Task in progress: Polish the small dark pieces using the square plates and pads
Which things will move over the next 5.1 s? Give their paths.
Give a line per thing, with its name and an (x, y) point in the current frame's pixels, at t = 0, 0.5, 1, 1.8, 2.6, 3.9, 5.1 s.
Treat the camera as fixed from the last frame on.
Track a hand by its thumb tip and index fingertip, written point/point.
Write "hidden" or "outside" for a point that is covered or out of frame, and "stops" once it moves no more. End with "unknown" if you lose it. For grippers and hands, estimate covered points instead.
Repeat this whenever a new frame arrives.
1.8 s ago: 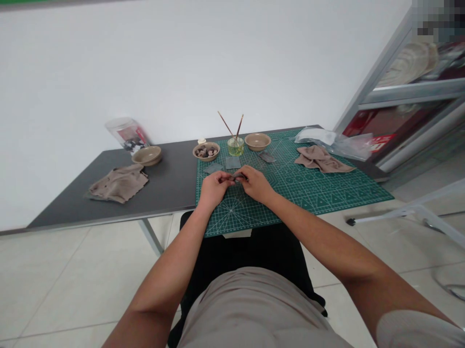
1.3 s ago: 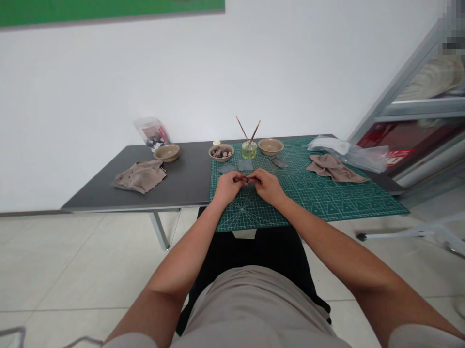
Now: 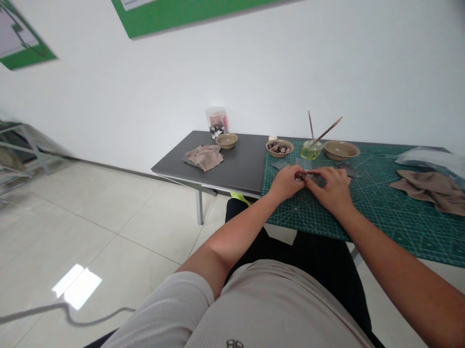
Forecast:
small dark piece: (300, 177) (309, 179) (316, 184) (309, 185) (314, 184) (309, 183) (314, 189)
brownish-gray square sanding pad: (312, 179) (303, 182) (308, 187) stops
left hand: (303, 182)/(304, 178) (301, 184)/(304, 177) (303, 187)/(302, 188) (301, 186)/(302, 184) (301, 186)/(302, 182) (298, 186)/(302, 182) (298, 187)/(307, 174)
right hand: (307, 180)/(308, 175) (308, 181)/(307, 178) (312, 186)/(309, 183) (309, 188)/(306, 190) (312, 186)/(308, 188) (309, 184)/(304, 185) (313, 190)/(309, 191)

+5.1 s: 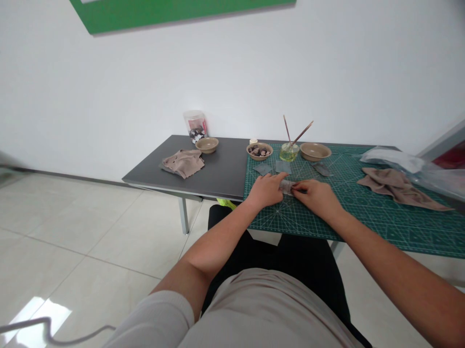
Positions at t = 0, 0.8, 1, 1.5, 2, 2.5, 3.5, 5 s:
small dark piece: (294, 189) (286, 188) (285, 186) (289, 185) (291, 184) (278, 182) (271, 175) (272, 179)
brownish-gray square sanding pad: (287, 188) (285, 185) (285, 184) (285, 186) (286, 186) (290, 181) (298, 176) (298, 168)
left hand: (280, 189)/(287, 176) (279, 188)/(287, 175) (278, 188)/(287, 175) (278, 189)/(287, 175) (278, 190)/(287, 177) (281, 187)/(287, 182) (272, 179)/(274, 175) (274, 184)/(277, 182)
right hand: (294, 191)/(290, 192) (287, 190)/(283, 191) (285, 187)/(281, 188) (290, 187)/(287, 189) (291, 187)/(289, 186) (282, 184)/(286, 173) (293, 178)/(297, 180) (287, 172)/(295, 162)

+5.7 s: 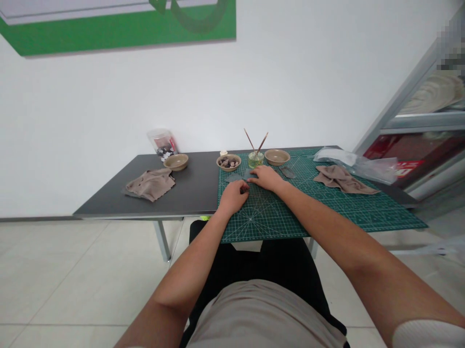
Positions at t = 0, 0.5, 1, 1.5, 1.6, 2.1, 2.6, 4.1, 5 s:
gray square sanding pad: (251, 175) (252, 170) (261, 182) (248, 185) stops
right hand: (247, 180)/(250, 174) (258, 170)/(256, 172) (259, 185)/(262, 188) (253, 189)/(245, 183) (250, 191)/(242, 184) (251, 192)/(241, 183) (252, 193)/(243, 183) stops

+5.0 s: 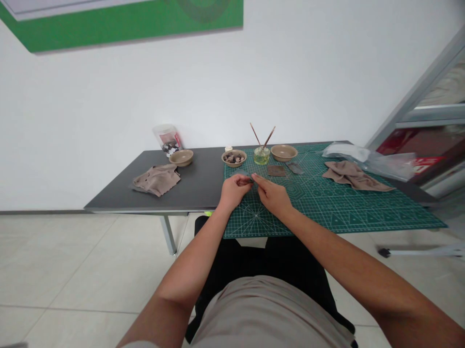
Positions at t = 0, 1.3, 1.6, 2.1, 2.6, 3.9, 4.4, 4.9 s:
gray square sanding pad: (251, 179) (253, 180) (250, 181) (250, 182) (252, 179) (263, 181) stops
left hand: (252, 185)/(250, 181) (254, 184)/(251, 185) (248, 188)/(247, 191) (250, 187)/(249, 189) (250, 180)/(246, 180) (252, 186)/(252, 184) stops
right hand: (260, 186)/(250, 176) (260, 188)/(251, 176) (256, 191)/(246, 181) (258, 191)/(247, 179) (260, 187)/(251, 178) (258, 184)/(254, 181) (258, 184)/(256, 183) (258, 185)/(255, 184)

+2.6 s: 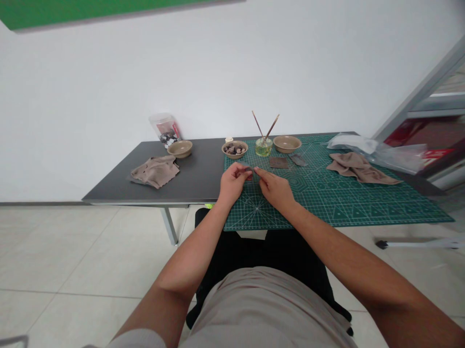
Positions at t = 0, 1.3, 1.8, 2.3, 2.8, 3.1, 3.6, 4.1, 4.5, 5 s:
gray square sanding pad: (253, 171) (265, 174) stops
left hand: (251, 173)/(247, 172) (253, 179)/(253, 176) stops
right hand: (261, 180)/(252, 170) (259, 176)/(255, 173) (259, 177)/(257, 175) stops

